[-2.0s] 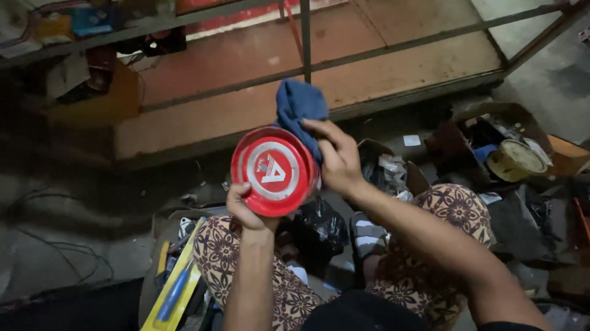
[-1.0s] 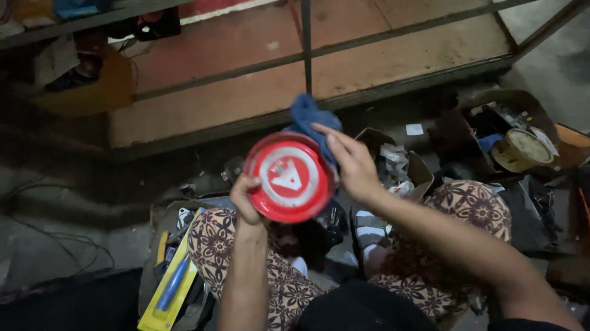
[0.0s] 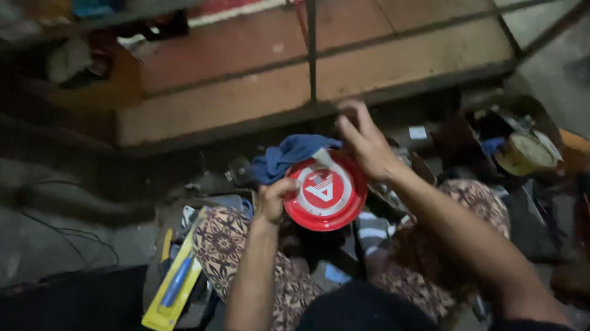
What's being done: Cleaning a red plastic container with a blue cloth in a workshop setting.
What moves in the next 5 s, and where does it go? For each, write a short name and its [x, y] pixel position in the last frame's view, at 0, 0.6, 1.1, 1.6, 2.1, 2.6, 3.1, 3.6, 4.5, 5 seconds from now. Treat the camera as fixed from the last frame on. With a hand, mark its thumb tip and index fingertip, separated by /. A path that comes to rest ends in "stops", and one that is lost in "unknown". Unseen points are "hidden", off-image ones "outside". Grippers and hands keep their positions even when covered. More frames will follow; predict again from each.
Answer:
red round container with white A logo: [324, 189] [333, 175] [334, 173] [341, 155] [340, 147] [326, 196] [349, 138] [345, 156] [352, 140] [347, 149]
blue cloth: [288, 154] [273, 137] [349, 115] [322, 107] [297, 116] [330, 143] [303, 112] [309, 118] stops
left hand: [295, 189]/[294, 178] [284, 131]/[281, 143] [355, 122]/[344, 130] [325, 107]/[323, 127] [308, 118]/[306, 118] [340, 142]/[334, 158] [312, 119]/[313, 119] [330, 126]/[322, 134] [317, 115]/[324, 127] [328, 129]/[322, 135]
right hand: [342, 121]/[339, 109] [363, 139]/[342, 125] [361, 150]/[343, 151] [373, 130]/[361, 125] [368, 134]/[360, 126] [342, 176]/[333, 157] [385, 131]/[371, 124] [360, 151]/[357, 128] [382, 140]/[378, 122] [363, 145]/[363, 134]

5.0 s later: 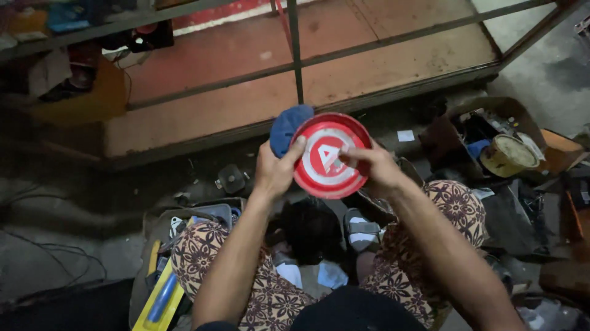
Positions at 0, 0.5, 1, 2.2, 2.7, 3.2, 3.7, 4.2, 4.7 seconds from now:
red round container with white A logo: [331, 155] [316, 197] [350, 129] [347, 142] [345, 135] [346, 133] [350, 135] [316, 169] [314, 193]
blue cloth: [289, 126] [314, 147] [302, 137] [294, 138] [283, 128] [301, 117] [309, 105] [296, 127] [302, 143]
left hand: [310, 137]/[305, 143] [323, 146]/[317, 171] [332, 143]/[315, 130] [272, 116]/[300, 116] [273, 116]/[248, 108] [320, 136]/[314, 113] [307, 123]/[314, 103] [296, 124]/[304, 125] [327, 148]/[330, 140]
right hand: [346, 151]/[346, 140] [333, 186]/[323, 159] [369, 140]/[369, 136] [371, 144]/[365, 131] [361, 146]/[351, 132] [361, 143]/[350, 135] [363, 151]/[357, 138] [336, 176]/[337, 138] [328, 197]/[316, 156]

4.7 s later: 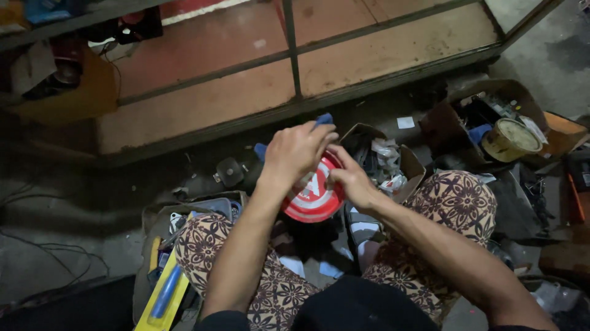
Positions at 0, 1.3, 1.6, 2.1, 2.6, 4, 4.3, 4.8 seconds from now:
red round container with white A logo: [313, 187] [327, 149] [315, 164] [316, 162] [334, 134] [332, 129] [324, 130] [320, 138]
blue cloth: [300, 135] [286, 110] [286, 111] [277, 113] [277, 128] [275, 129] [273, 108] [270, 115]
left hand: [326, 140]/[329, 131] [298, 122]/[297, 111] [281, 114]/[294, 114] [261, 113]/[280, 111] [279, 134]/[294, 128] [281, 133]/[291, 128] [284, 121]/[280, 113] [271, 118]/[277, 108]
right hand: [328, 190]/[315, 148] [384, 106]/[334, 121] [362, 140]/[321, 146] [364, 150]/[333, 144] [388, 136]/[358, 121] [385, 135]/[359, 118] [384, 127]/[337, 111] [356, 133]/[348, 118]

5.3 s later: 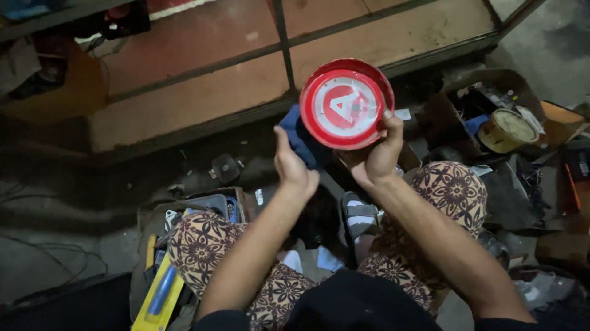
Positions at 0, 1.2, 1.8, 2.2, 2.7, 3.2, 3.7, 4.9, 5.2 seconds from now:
red round container with white A logo: [347, 105] [307, 145] [312, 160] [335, 134] [332, 141] [352, 119] [339, 146] [334, 152] [351, 127]
blue cloth: [301, 136] [280, 118] [288, 129] [298, 130] [277, 111] [251, 137] [299, 134] [273, 120] [304, 139]
left hand: [275, 120]/[293, 109] [276, 123]/[300, 118] [280, 123]/[303, 118] [293, 136]/[300, 117] [280, 122]/[294, 105] [255, 136]/[260, 131] [302, 131]/[304, 122] [274, 113]/[274, 114] [306, 133]/[301, 133]
right hand: [386, 111]/[365, 96] [340, 158]/[349, 100] [320, 190]/[328, 117] [350, 138]/[349, 101] [354, 148]/[336, 128] [405, 120]/[365, 101] [363, 148]/[333, 136] [365, 174]/[343, 152] [387, 145]/[352, 120]

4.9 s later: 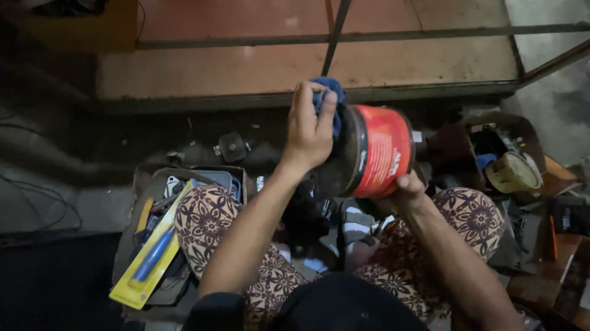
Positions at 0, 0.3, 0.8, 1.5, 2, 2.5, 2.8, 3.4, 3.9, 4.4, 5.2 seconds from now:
red round container with white A logo: [371, 152] [392, 132] [353, 153] [339, 167] [372, 127] [379, 119] [357, 134] [321, 172] [338, 160] [341, 162] [349, 200]
blue cloth: [327, 103] [346, 132] [318, 89] [312, 117] [319, 160] [326, 168] [334, 139] [315, 135] [334, 119] [335, 120] [352, 143]
left hand: [333, 96]/[328, 98] [350, 126]/[344, 125] [323, 86]/[321, 86] [324, 107]/[322, 103] [328, 140]/[329, 148] [301, 129]/[327, 132] [344, 158]/[320, 141] [308, 114]/[332, 105] [328, 171]/[324, 102] [329, 164]/[327, 112] [306, 167]/[340, 168]
right hand: [397, 180]/[380, 154] [426, 157]/[393, 126] [376, 181]/[361, 131] [357, 202]/[357, 125] [400, 153]/[384, 129] [373, 144]/[416, 94] [349, 159]/[380, 105] [318, 204]/[332, 131] [336, 187]/[358, 121] [334, 186]/[356, 128] [375, 110]/[341, 122]

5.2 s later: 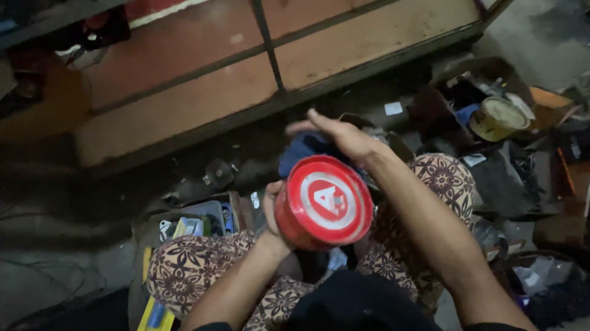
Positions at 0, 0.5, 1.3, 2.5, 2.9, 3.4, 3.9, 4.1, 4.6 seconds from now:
red round container with white A logo: [324, 203] [278, 165] [293, 152] [257, 170] [258, 168] [266, 167] [264, 165] [256, 175] [260, 174]
blue cloth: [304, 150] [317, 144] [340, 125] [306, 134] [302, 129] [302, 131] [321, 119] [333, 123] [285, 139]
left hand: [271, 183]/[305, 174] [236, 161]/[265, 141] [246, 162]/[266, 133] [221, 203]/[209, 139] [224, 195]/[217, 130] [232, 180]/[232, 124] [213, 180]/[232, 126] [202, 183]/[224, 139] [204, 177]/[232, 147]
right hand: [313, 112]/[288, 130] [306, 129]/[309, 113] [341, 133]/[340, 103] [301, 156]/[305, 124] [301, 147]/[301, 119] [306, 138]/[294, 121] [304, 114]/[316, 93] [318, 116]/[327, 96] [278, 140]/[277, 124]

